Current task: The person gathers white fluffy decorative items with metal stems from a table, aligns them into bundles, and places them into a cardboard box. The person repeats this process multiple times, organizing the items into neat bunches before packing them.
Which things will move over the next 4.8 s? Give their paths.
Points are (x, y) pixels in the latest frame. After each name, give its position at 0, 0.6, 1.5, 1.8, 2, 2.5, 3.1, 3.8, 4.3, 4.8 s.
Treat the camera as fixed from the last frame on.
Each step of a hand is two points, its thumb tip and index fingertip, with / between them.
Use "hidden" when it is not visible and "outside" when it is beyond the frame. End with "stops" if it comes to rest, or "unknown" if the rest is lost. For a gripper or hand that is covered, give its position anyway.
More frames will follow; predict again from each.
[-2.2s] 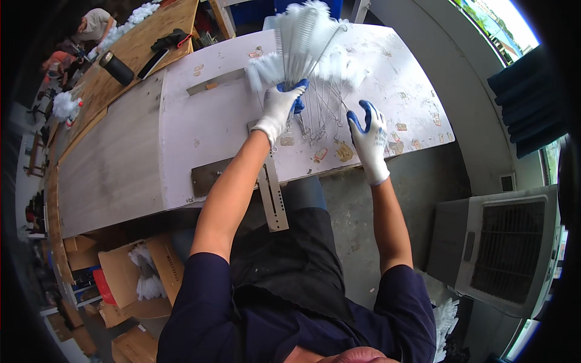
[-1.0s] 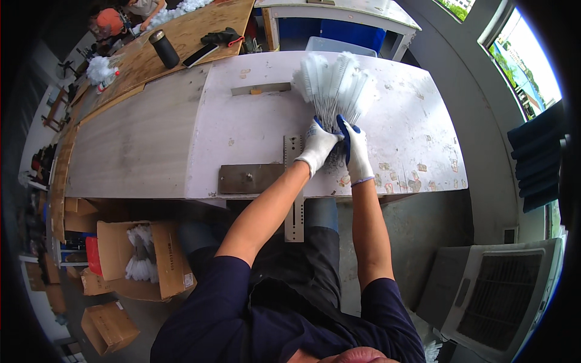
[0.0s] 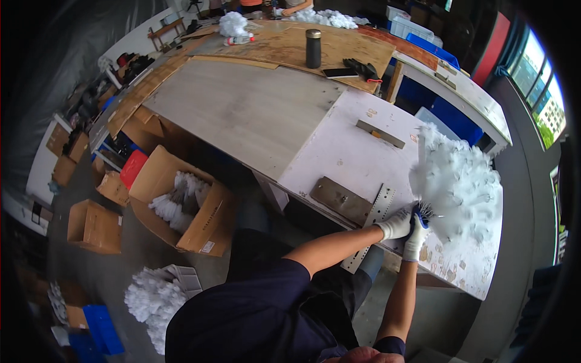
bundle of white wire-stem brushes: (449, 186) (450, 179) (459, 195) (453, 191) (461, 187) (449, 178) (403, 164) (351, 155) (268, 93) (238, 116)
left hand: (422, 218)/(427, 202) (417, 215)/(424, 204) (416, 222)/(415, 190) (427, 232)/(426, 202) (436, 229)/(439, 205) (427, 223)/(423, 200) (401, 235)/(406, 222) (359, 217)/(366, 202) (218, 103)/(220, 88) (240, 81)/(237, 77)
right hand: (416, 213)/(423, 207) (417, 209)/(427, 204) (420, 211)/(425, 202) (424, 216)/(425, 208) (428, 212)/(429, 205) (420, 205)/(420, 200) (386, 223)/(387, 222) (345, 235)/(342, 222) (351, 216)/(362, 196) (346, 213)/(356, 194)

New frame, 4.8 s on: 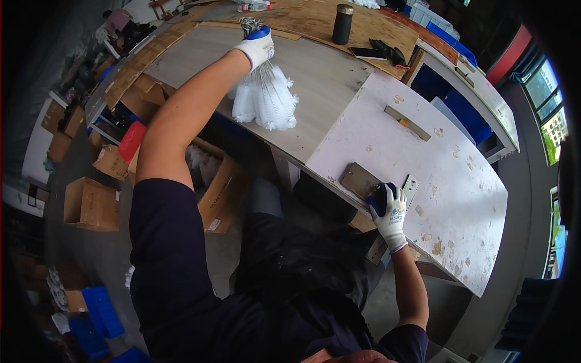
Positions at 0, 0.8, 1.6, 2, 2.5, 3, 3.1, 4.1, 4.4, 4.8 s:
bundle of white wire-stem brushes: (263, 86) (224, 127) (188, 147) (183, 186) (189, 199) (191, 199) (191, 199) (189, 199) (182, 197) (196, 168)
left hand: (269, 49)/(265, 44) (219, 158)/(214, 141) (215, 180)/(210, 174) (214, 206)/(210, 209) (217, 218)/(213, 223) (218, 218)/(216, 223) (217, 218)/(215, 223) (217, 220)/(215, 224) (211, 214)/(210, 217) (234, 197)/(232, 194)
right hand: (372, 202)/(384, 184) (375, 201)/(385, 184) (381, 202)/(389, 182) (380, 203)/(390, 181) (378, 203)/(387, 184) (377, 200)/(386, 185) (377, 200)/(386, 184) (376, 201)/(387, 184) (375, 200)/(386, 183) (331, 215)/(339, 198)

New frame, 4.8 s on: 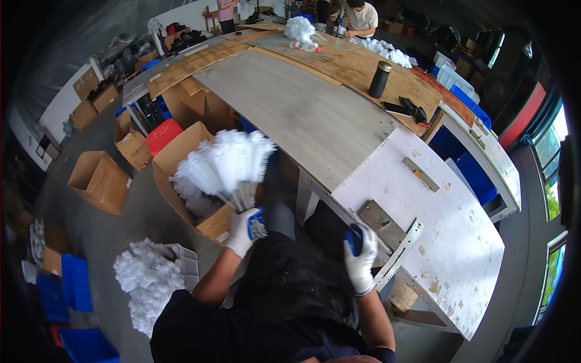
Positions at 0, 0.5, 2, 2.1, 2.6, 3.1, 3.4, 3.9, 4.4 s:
bundle of white wire-stem brushes: (229, 174) (358, 219) (326, 215) (326, 215) (311, 196) (227, 165) (181, 164) (210, 208) (213, 200)
left hand: (258, 210)/(256, 207) (328, 243)/(321, 213) (350, 253)/(368, 246) (353, 250)/(370, 241) (347, 225)/(362, 214) (254, 168)/(257, 153) (200, 157)/(199, 143) (223, 201)/(221, 193) (222, 196)/(221, 191)
right hand: (345, 240)/(355, 225) (313, 240)/(318, 231) (345, 267)/(341, 260) (347, 267)/(343, 259) (345, 244)/(342, 239) (320, 161)/(314, 161) (303, 167)/(298, 139) (299, 166)/(294, 140) (298, 165)/(294, 140)

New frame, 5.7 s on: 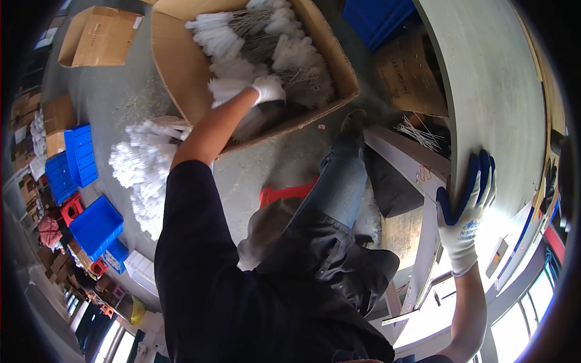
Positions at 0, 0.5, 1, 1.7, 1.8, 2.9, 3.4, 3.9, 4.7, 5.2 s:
bundle of white wire-stem brushes: (250, 98) (258, 106) (263, 108) (265, 109) (265, 106) (248, 102) stops
left hand: (281, 99)/(277, 91) (292, 117)/(291, 96) (269, 125)/(269, 93) (268, 127)/(269, 100) (270, 126)/(270, 99) (254, 214)/(253, 212) (253, 201)/(250, 200) (259, 202)/(256, 200) (249, 217)/(247, 212) (237, 226)/(236, 221)
right hand: (448, 186)/(479, 155) (449, 186)/(479, 155) (447, 186)/(477, 155) (448, 189)/(477, 157) (447, 190)/(477, 159) (454, 152)/(483, 130) (457, 154)/(484, 131) (457, 160)/(484, 138) (451, 138)/(479, 116) (449, 169)/(476, 144)

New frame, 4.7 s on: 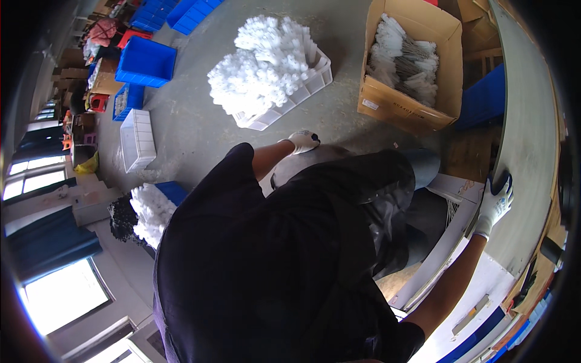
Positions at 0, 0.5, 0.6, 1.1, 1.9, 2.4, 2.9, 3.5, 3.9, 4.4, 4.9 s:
left hand: (318, 143)/(314, 142) (296, 144)/(292, 144) (293, 144)/(291, 143) (345, 123)/(346, 119) (519, 259)/(526, 261) (518, 281)/(530, 276) (518, 292)/(529, 282) (482, 273)/(494, 272) (444, 204)/(448, 190) (228, 116)/(225, 123) (303, 126)/(300, 131)
right hand: (490, 179)/(509, 175) (491, 176)/(507, 173) (488, 173)/(507, 171) (486, 178)/(503, 179) (455, 284)/(471, 285) (465, 280)/(472, 279) (465, 277)/(471, 275) (456, 277)/(469, 278) (458, 280)/(473, 283) (457, 183)/(467, 178) (494, 141)/(498, 141)

